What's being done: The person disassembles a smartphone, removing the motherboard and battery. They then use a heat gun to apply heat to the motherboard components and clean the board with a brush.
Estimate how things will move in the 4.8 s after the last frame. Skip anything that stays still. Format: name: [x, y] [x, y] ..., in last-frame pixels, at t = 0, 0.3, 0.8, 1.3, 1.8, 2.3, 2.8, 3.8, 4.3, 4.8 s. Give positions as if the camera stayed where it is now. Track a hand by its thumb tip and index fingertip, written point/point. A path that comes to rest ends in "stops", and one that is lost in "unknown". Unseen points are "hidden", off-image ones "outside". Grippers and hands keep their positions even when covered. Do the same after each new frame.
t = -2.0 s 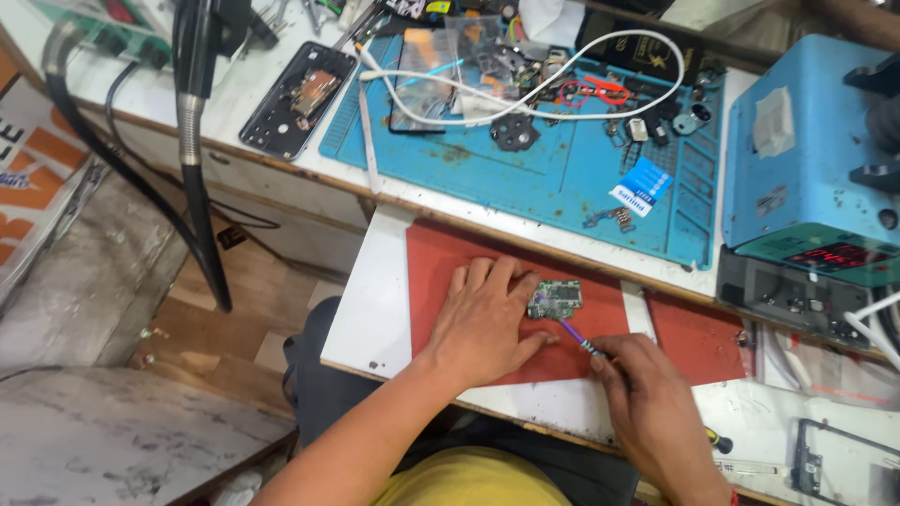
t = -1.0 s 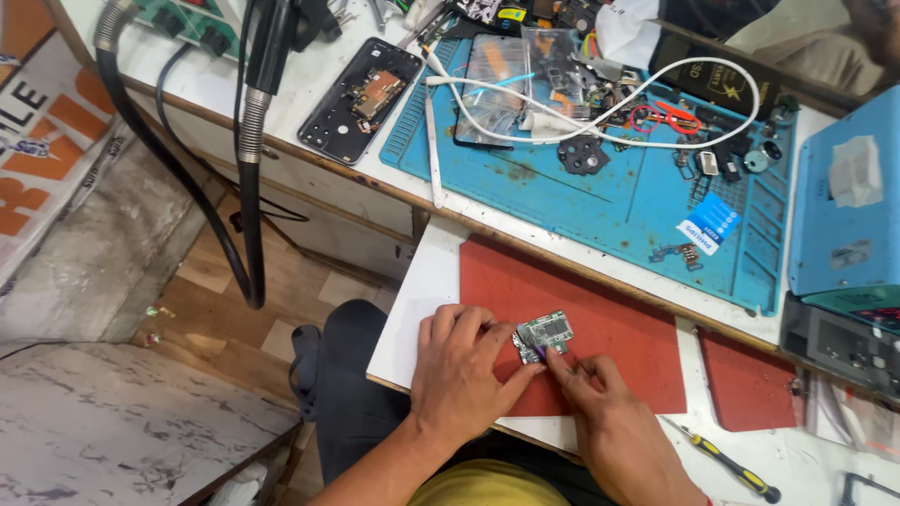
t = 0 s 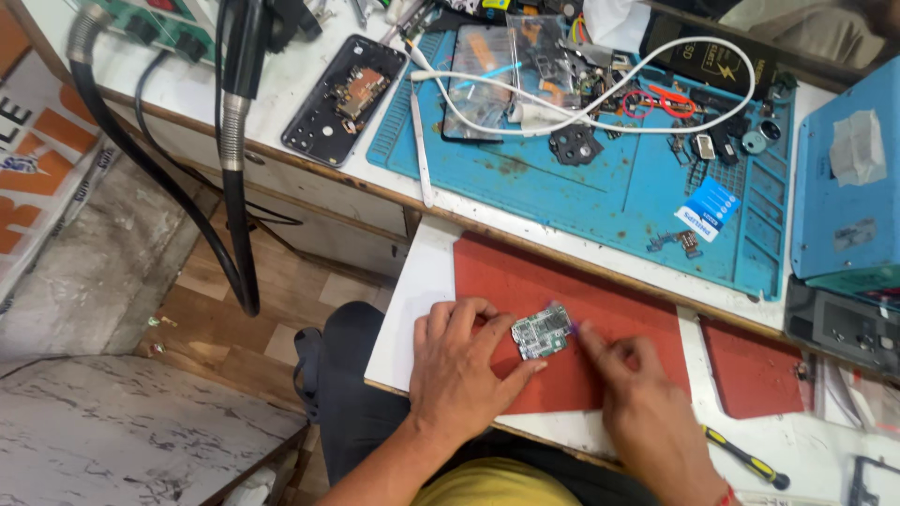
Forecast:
purple and teal toothbrush: [574, 329] [545, 336] [534, 345] [546, 331] [564, 311] [556, 315] [533, 345] [523, 343] [548, 313] [556, 301]
right hand: [606, 395]/[566, 329] [599, 401]/[558, 332] [589, 407]/[552, 332] [588, 399]/[549, 327] [602, 397]/[559, 327] [597, 390]/[560, 325] [596, 392]/[558, 322] [590, 396]/[545, 328] [594, 388]/[550, 324] [594, 383]/[553, 315]

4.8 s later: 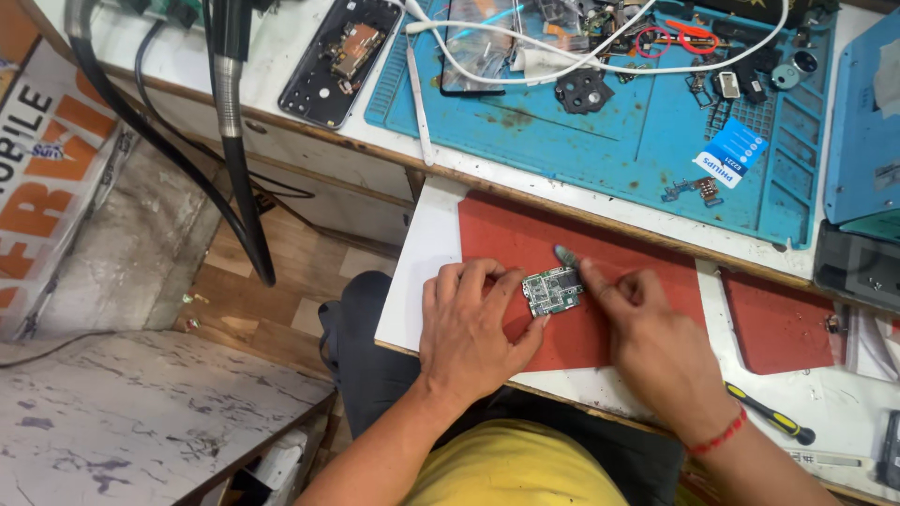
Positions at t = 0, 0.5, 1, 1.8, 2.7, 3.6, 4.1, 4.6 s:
purple and teal toothbrush: [575, 263] [577, 283] [547, 296] [580, 275] [592, 280] [581, 271] [584, 271] [571, 290]
right hand: [615, 347]/[571, 278] [621, 347]/[578, 290] [615, 342]/[569, 278] [622, 360]/[585, 294] [629, 370]/[591, 293] [619, 354]/[580, 283] [629, 349]/[591, 287] [627, 345]/[588, 283]

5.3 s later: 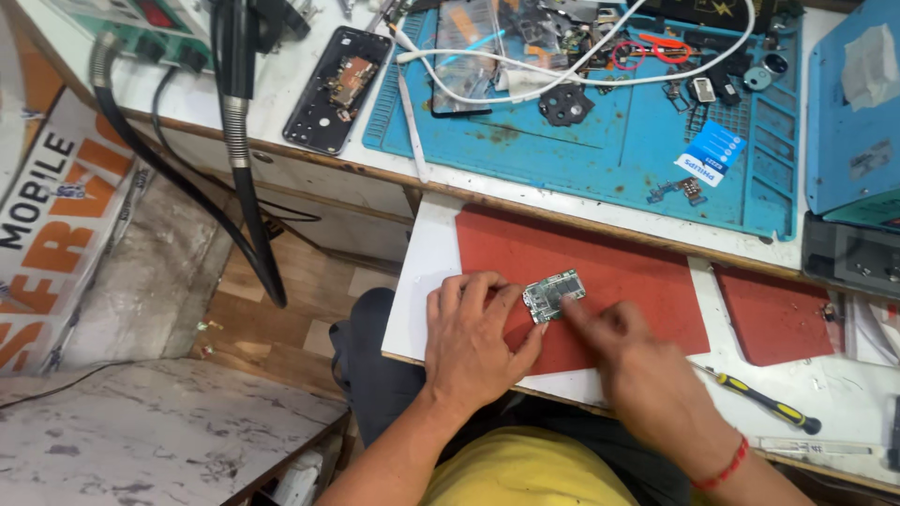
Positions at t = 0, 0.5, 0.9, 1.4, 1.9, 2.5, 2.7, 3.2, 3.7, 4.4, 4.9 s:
purple and teal toothbrush: [561, 295] [544, 318] [561, 302] [537, 313] [542, 303] [554, 297] [567, 284] [567, 294] [549, 317] [539, 321] [558, 301]
right hand: [612, 351]/[573, 292] [609, 363]/[563, 295] [611, 359]/[572, 294] [605, 355]/[560, 291] [602, 362]/[555, 292] [607, 353]/[560, 292] [610, 363]/[565, 294] [617, 361]/[574, 294] [615, 363]/[575, 297] [609, 361]/[557, 301] [610, 365]/[568, 305]

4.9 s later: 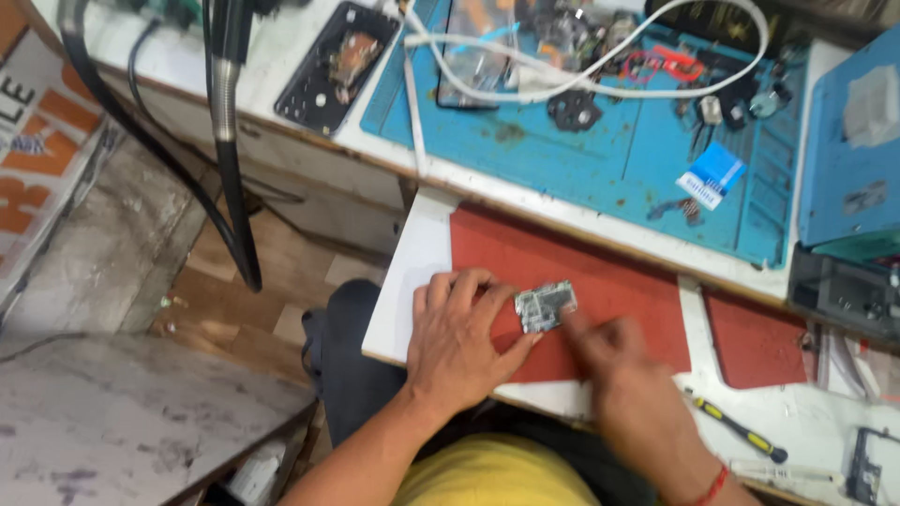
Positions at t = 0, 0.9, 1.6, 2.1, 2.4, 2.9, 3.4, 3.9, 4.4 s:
small green phone motherboard: [544, 306] [550, 315] [569, 311] [569, 311] [569, 311] [569, 311] [556, 311] [548, 302] [543, 303]
purple and teal toothbrush: [562, 308] [573, 297] [687, 273] [694, 302] [701, 330] stops
black heat gun with hose: [231, 25] [231, 25] outside [533, 339] [533, 400] [493, 353] [437, 317] [469, 325] [448, 314]
left hand: [531, 342]/[511, 292] [537, 348]/[516, 302] [277, 38]/[241, 32] [468, 321]/[447, 277] [474, 376]/[459, 324] [534, 386]/[524, 299] [493, 301]/[489, 283] [510, 305]/[509, 284] [509, 308]/[506, 287]
right hand: [603, 375]/[567, 312] [616, 355]/[589, 298] [648, 284]/[668, 263] [647, 282]/[672, 247] [580, 340]/[594, 286] [513, 359]/[526, 302] [588, 325]/[567, 278] [575, 314]/[562, 272] [571, 313]/[563, 272]

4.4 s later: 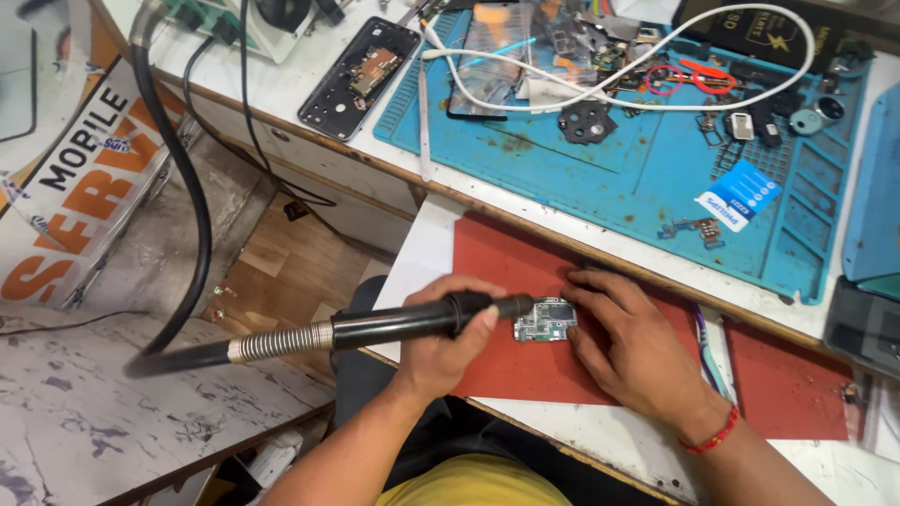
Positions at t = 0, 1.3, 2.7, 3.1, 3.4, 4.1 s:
black heat gun with hose: [422, 319] [425, 325] [439, 340] [439, 330] [431, 333] [437, 342]

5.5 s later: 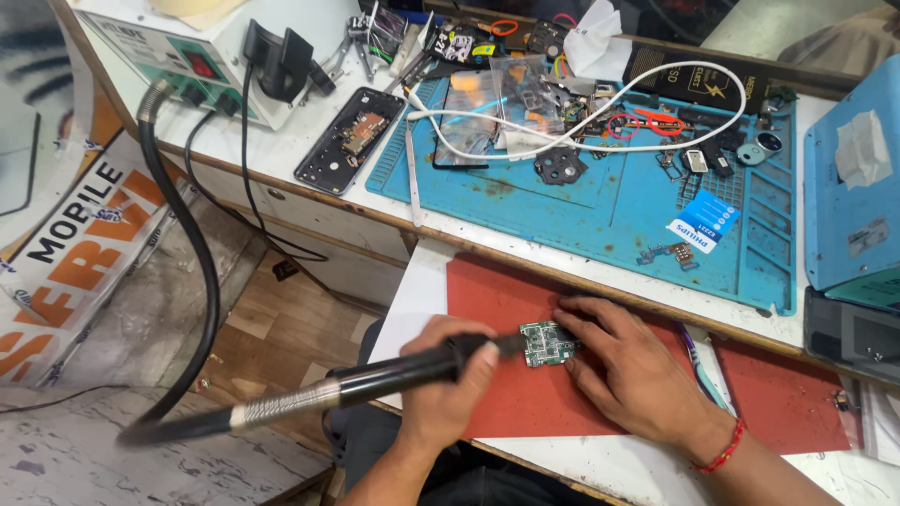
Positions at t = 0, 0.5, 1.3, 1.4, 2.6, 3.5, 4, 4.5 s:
small green phone motherboard: [548, 342] [544, 346] [536, 353] [533, 358] [539, 356] stops
black heat gun with hose: [425, 365] [411, 368] [437, 381] [425, 370] [429, 370] [416, 366] [427, 372] [439, 387]
left hand: [496, 351]/[488, 336] [487, 358]/[480, 340] [504, 371]/[494, 342] [501, 368]/[491, 341] [505, 369]/[492, 345] [494, 361]/[482, 336] [505, 366]/[492, 345] [508, 375]/[494, 348]

